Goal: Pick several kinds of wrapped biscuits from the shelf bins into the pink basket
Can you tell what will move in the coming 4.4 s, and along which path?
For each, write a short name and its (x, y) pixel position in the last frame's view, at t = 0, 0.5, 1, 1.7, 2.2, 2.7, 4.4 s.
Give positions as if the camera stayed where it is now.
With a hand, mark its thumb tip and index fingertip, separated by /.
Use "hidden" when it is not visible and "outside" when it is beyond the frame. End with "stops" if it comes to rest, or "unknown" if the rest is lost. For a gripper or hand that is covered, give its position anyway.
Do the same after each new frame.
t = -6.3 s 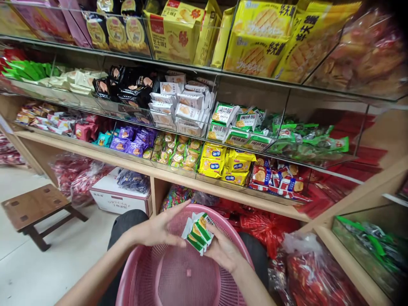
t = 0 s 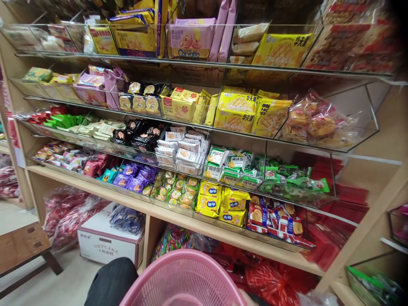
pink plastic basket: hidden (189, 275) (199, 261) (195, 258) (195, 257) (195, 257) (186, 282)
bunch of green-and-white biscuit packets: (217, 156) (217, 156) (217, 156) (218, 156) (219, 154) (218, 155) (221, 191)

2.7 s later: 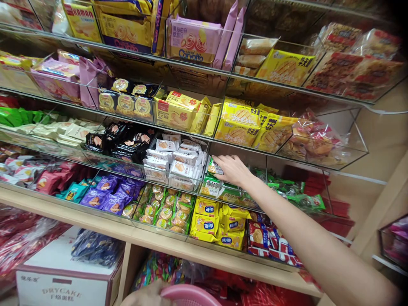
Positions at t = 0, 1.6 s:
pink plastic basket: (189, 297) outside
bunch of green-and-white biscuit packets: (215, 167) (224, 214)
right hand: (216, 174)/(212, 157) (225, 230)/(232, 195)

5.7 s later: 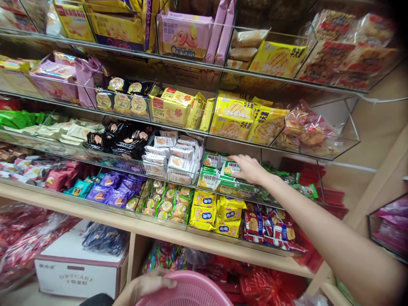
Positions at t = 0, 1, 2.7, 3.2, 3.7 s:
pink plastic basket: hidden (184, 287) (183, 279) outside hidden
bunch of green-and-white biscuit packets: (232, 168) (230, 163) (226, 162) (230, 175) (226, 168)
right hand: (234, 172)/(229, 157) (233, 169)/(238, 155) (227, 170)/(225, 147) (235, 186)/(229, 160) (225, 176)/(225, 154)

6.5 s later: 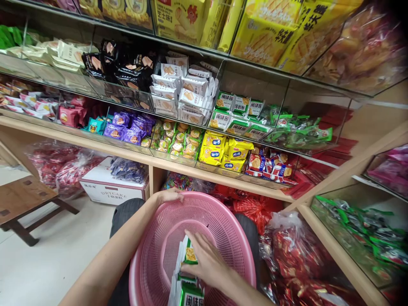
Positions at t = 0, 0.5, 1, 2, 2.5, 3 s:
pink plastic basket: (193, 253) (192, 242) (192, 216) (198, 198) (196, 194) (196, 194)
green-and-white biscuit packet: (224, 101) (224, 101) (224, 101) (224, 98) (241, 96) (241, 94)

